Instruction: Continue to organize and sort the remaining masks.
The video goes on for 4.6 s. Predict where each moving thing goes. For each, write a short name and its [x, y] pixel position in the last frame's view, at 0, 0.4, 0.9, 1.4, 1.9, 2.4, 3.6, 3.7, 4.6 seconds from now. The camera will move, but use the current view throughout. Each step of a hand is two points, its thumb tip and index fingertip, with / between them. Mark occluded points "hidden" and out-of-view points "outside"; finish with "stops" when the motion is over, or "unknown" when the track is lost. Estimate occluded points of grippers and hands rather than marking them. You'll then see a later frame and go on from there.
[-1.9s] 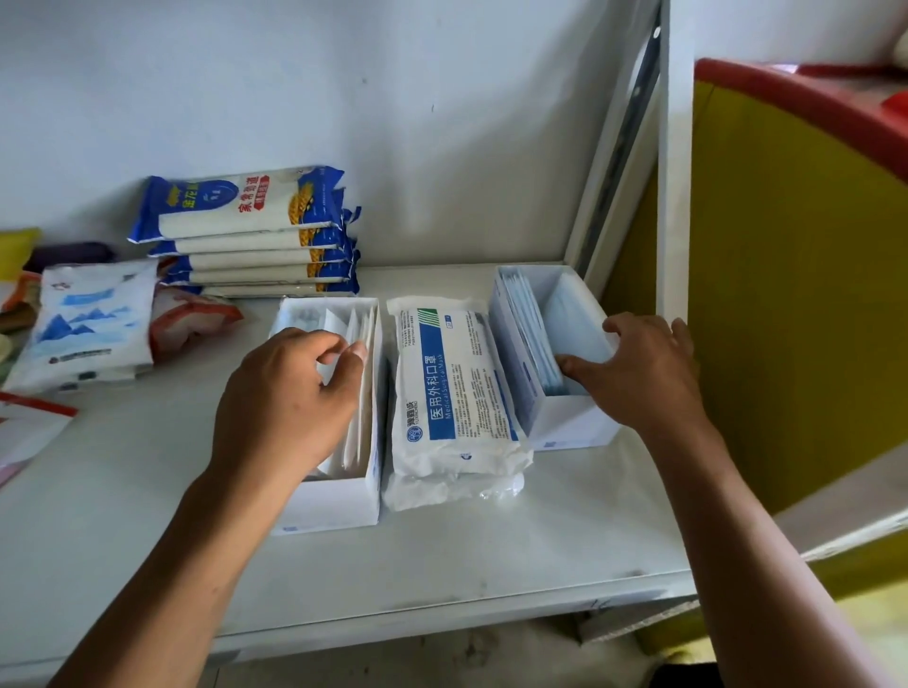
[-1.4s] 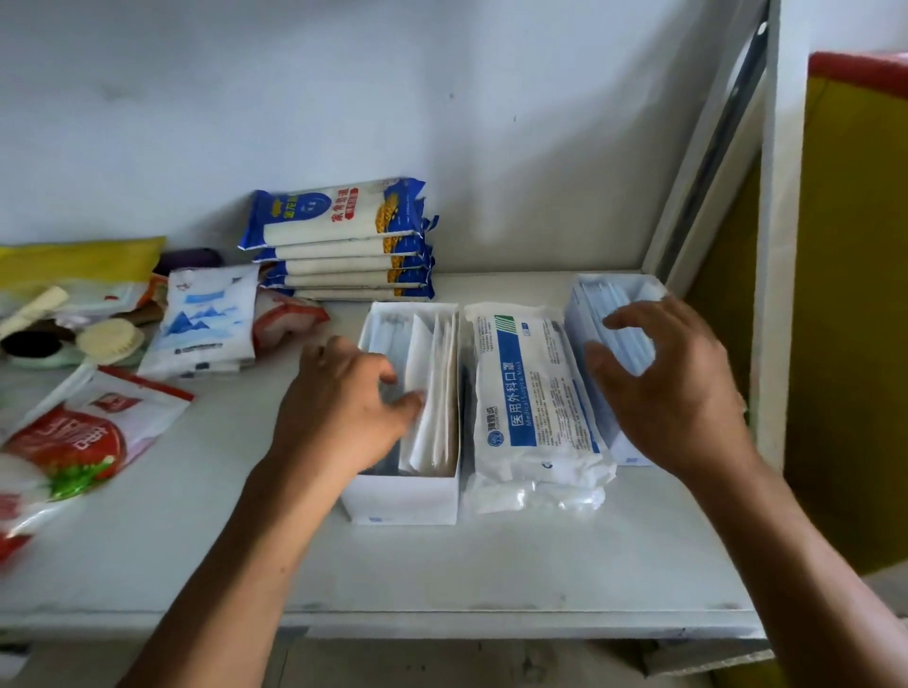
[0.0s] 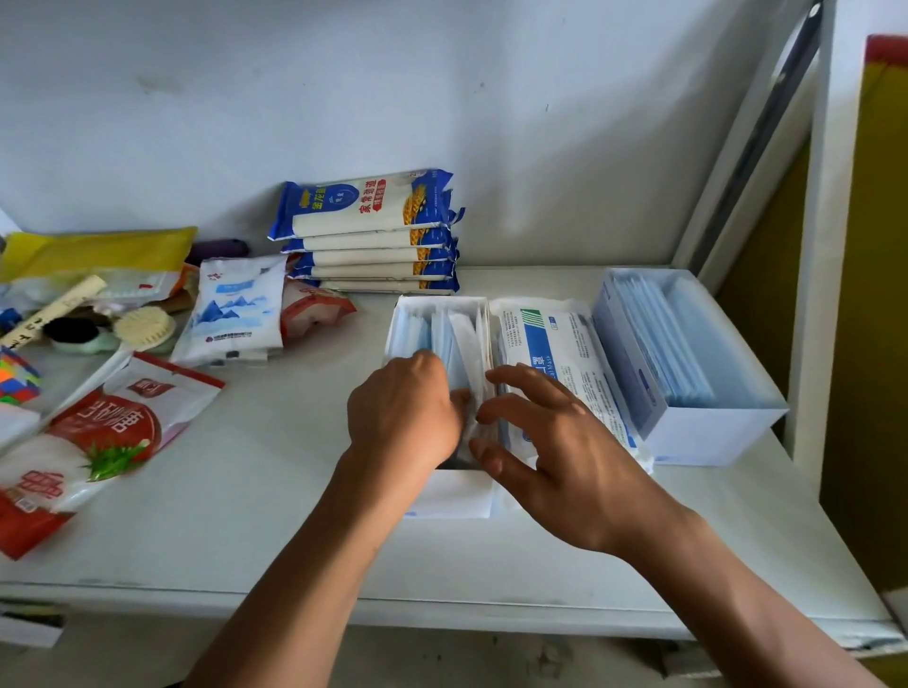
bunch of wrapped face masks: [443, 362] [418, 349] [554, 315] [562, 306] [479, 293] [472, 299] [477, 299] [477, 295] [481, 304]
bunch of wrapped blue masks: hidden hidden [574, 315] [627, 309] [653, 303] [650, 312] [640, 330] [648, 326] [669, 323]
left hand: [463, 376]/[430, 379] [389, 315]/[370, 334] [507, 310]/[480, 333] [558, 348]/[575, 342] [530, 324]/[525, 312] [530, 306]/[522, 304] [513, 332]/[504, 309] [513, 326]/[503, 311] [518, 343]/[508, 325]
right hand: [478, 443]/[472, 419] [476, 446]/[471, 422] [591, 322]/[534, 314] [594, 343]/[603, 327] [624, 334]/[627, 318] [620, 337]/[624, 319] [618, 362]/[612, 336] [621, 360]/[616, 333] [619, 358]/[632, 329]

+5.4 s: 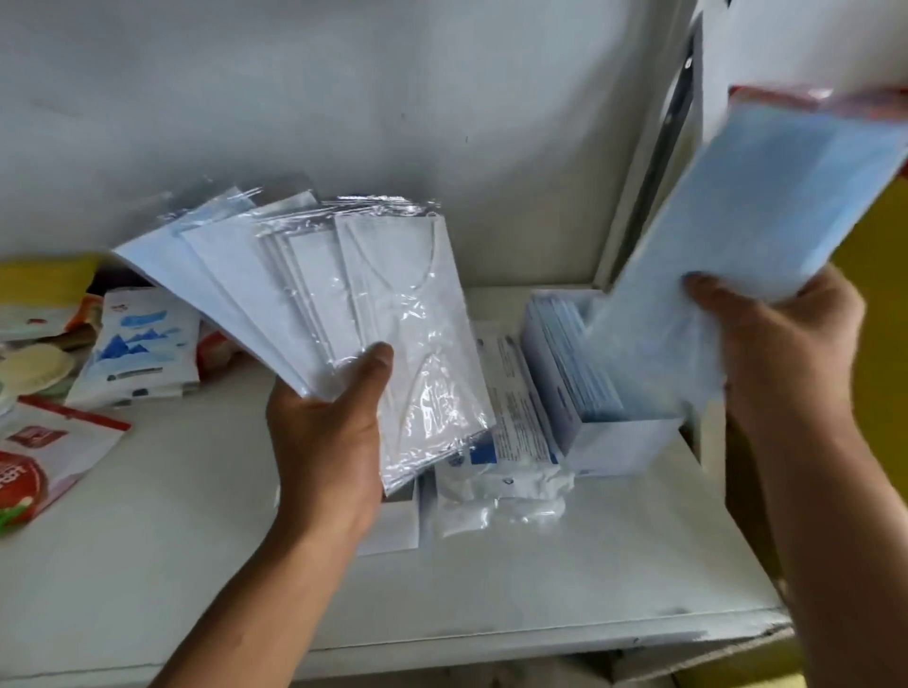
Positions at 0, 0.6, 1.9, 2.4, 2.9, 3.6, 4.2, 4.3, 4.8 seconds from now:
bunch of wrapped face masks: [369, 326] [366, 326] [449, 346] [463, 343] [490, 338] [544, 321] [475, 302] [355, 323] [378, 320]
bunch of wrapped blue masks: [738, 248] [607, 322] hidden hidden hidden hidden hidden hidden hidden
wrapped blue face mask: [213, 291] [213, 288] [323, 294] [310, 293] [341, 302] [382, 300] [427, 343] [445, 337] [612, 319]
left hand: [388, 349]/[362, 326] [384, 348]/[362, 322] [420, 369]/[433, 350] [392, 340]/[409, 337] [370, 312]/[406, 322] [400, 339]/[423, 314] [444, 347]/[413, 419] [427, 338]/[426, 388] [379, 322]/[388, 305]
right hand: [681, 272]/[729, 251] [623, 368]/[635, 331] [499, 375]/[500, 354] [504, 369]/[507, 361] [501, 368]/[504, 355] [517, 350]/[520, 326] [480, 368]/[498, 370] [500, 359]/[517, 366] [635, 318]/[651, 306]

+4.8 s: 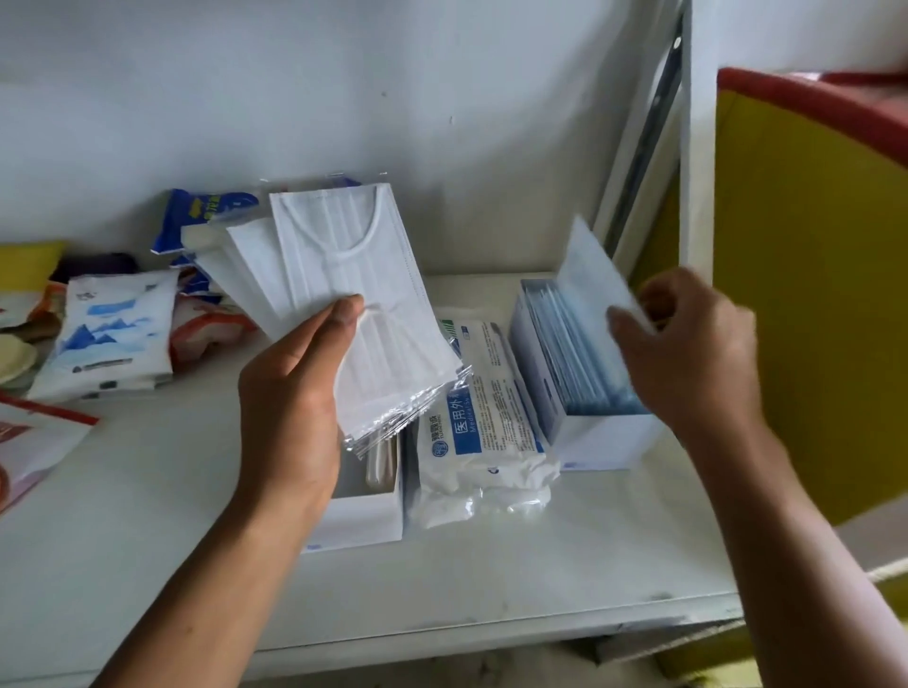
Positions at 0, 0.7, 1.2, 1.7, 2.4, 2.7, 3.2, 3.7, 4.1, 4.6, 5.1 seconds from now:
bunch of wrapped face masks: [355, 305] [362, 318] [362, 324] [428, 340] [477, 290] [460, 288] [182, 273] [281, 367] [323, 369] [351, 388] [358, 399]
wrapped blue face mask: [599, 305] [598, 327] [598, 335] hidden hidden hidden hidden hidden hidden hidden hidden
left hand: [357, 308]/[364, 288] [362, 322]/[367, 305] [362, 327]/[366, 307] [423, 385]/[373, 290] [317, 336]/[394, 346] [319, 312]/[385, 339] [232, 323]/[217, 293] [303, 386]/[279, 345] [338, 413]/[312, 370] [346, 397]/[352, 420] [295, 396]/[293, 399]
right hand: [622, 304]/[638, 292] [619, 338]/[619, 338] [611, 342]/[602, 347] [417, 379]/[405, 349] [439, 341]/[447, 293] [439, 341]/[440, 297] [401, 379]/[375, 379] [363, 439]/[380, 463] [364, 451]/[381, 460] [370, 461]/[378, 424] [353, 455]/[365, 428]

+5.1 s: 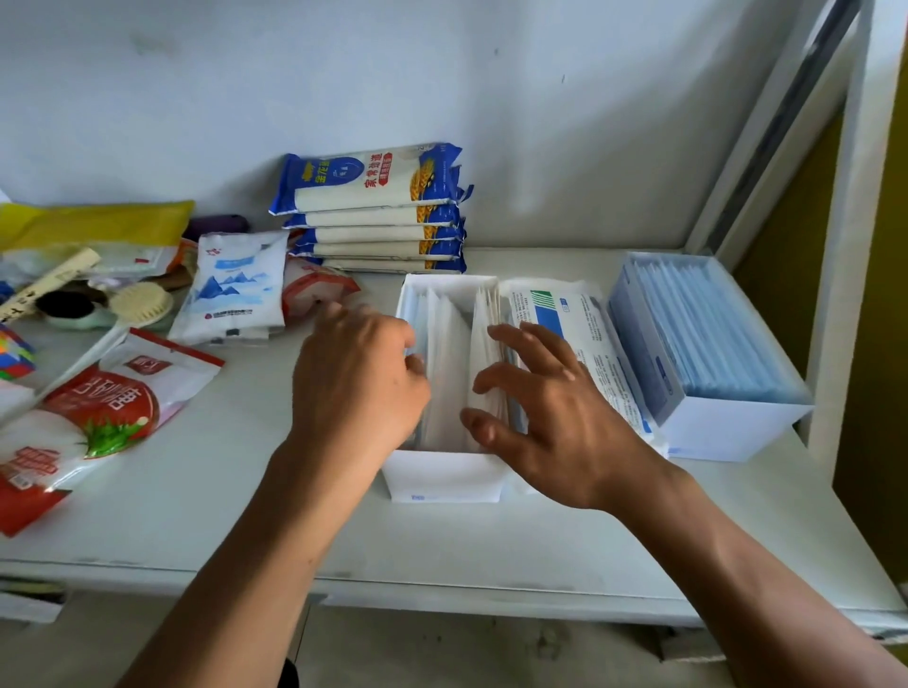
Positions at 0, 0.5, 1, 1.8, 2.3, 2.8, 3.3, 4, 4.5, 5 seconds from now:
bunch of wrapped white masks: hidden hidden hidden [442, 358] [441, 360] [416, 284] [561, 287] [553, 278] [473, 275] [481, 289]
wrapped blue face mask: hidden hidden hidden hidden hidden hidden hidden [526, 262] [547, 297] [543, 306]
left hand: [409, 352]/[405, 355] [459, 366]/[448, 348] [470, 358]/[412, 355] [440, 364]/[410, 372] [445, 369]/[415, 339] [390, 288]/[378, 303] [538, 314]/[515, 298] [529, 316]/[519, 296] [519, 306]/[509, 296] [516, 311]/[517, 304]
right hand: [467, 412]/[471, 389] [467, 419]/[460, 350] [475, 404]/[471, 353] [477, 401]/[479, 352] [479, 401]/[479, 351] [480, 405]/[482, 356] [538, 332]/[536, 299] [605, 307]/[601, 288] [733, 251]/[731, 243] [687, 256]/[699, 232]

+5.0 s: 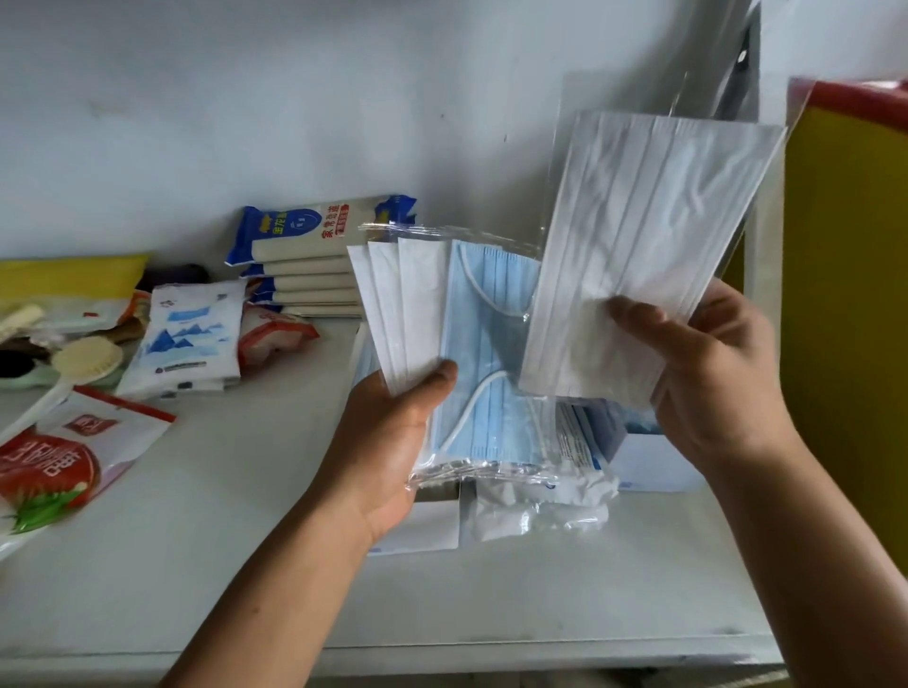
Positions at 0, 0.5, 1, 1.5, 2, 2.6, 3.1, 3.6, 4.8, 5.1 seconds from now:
bunch of wrapped white masks: [426, 340] [483, 334] [448, 292] [482, 328] [516, 323] [522, 334] [506, 352] [525, 342] [538, 343] [487, 338]
wrapped blue face mask: [485, 355] [479, 341] [563, 305] [484, 295] [386, 283] [391, 287] [372, 271] [410, 294] [435, 294] [579, 317]
left hand: [459, 361]/[462, 353] [460, 345]/[462, 344] [436, 339]/[457, 316] [473, 356]/[473, 364] [446, 341]/[450, 387] [426, 344]/[444, 337] [449, 359]/[424, 309] [472, 369]/[422, 307] [477, 348]/[453, 409] [486, 380]/[473, 371]
right hand: [607, 308]/[614, 288] [549, 356]/[552, 341] [596, 327]/[603, 302] [500, 354]/[501, 333] [527, 362]/[527, 340] [523, 361]/[532, 341] [502, 388]/[503, 356] [525, 372]/[512, 350] [515, 362]/[494, 335] [517, 359]/[498, 355]

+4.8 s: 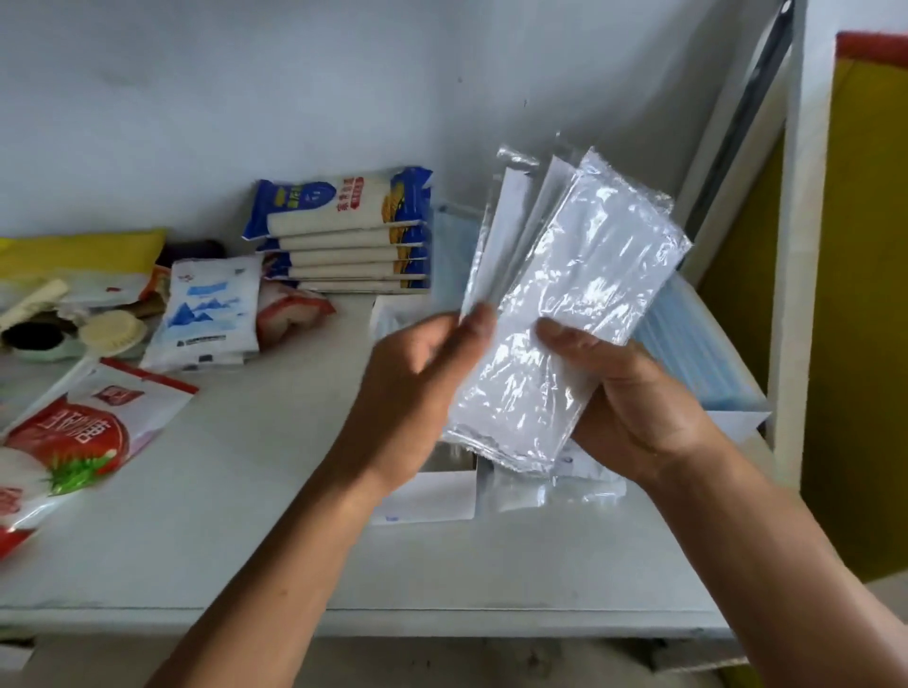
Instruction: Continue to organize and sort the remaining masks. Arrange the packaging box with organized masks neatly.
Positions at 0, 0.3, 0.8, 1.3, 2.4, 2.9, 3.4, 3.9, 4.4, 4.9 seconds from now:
bunch of wrapped white masks: [560, 312] [506, 308] [399, 348] [412, 353] [429, 385] [429, 385] [429, 385] [429, 385] [429, 385] hidden
wrapped blue face mask: [454, 262] [603, 286] [587, 307] [582, 314] [772, 224] [666, 320] [667, 319] hidden hidden hidden
bunch of wrapped white and blue masks: hidden hidden hidden hidden hidden hidden [377, 402] [377, 402] [396, 368] [367, 278]
left hand: [499, 314]/[472, 379] [506, 350]/[491, 341] [402, 372]/[390, 348] [415, 369]/[399, 363] [445, 350]/[423, 318] [455, 358]/[429, 349] [361, 344]/[376, 352] [385, 404]/[360, 362] [400, 392]/[373, 393] [346, 278]/[345, 265]
right hand: [535, 332]/[514, 306] [538, 329]/[517, 325] [583, 298]/[584, 288] [577, 305]/[575, 291] [783, 261]/[894, 179] [685, 332]/[677, 290] [662, 340]/[658, 339] [440, 440]/[435, 390] [432, 455]/[408, 396] [464, 385]/[441, 371]

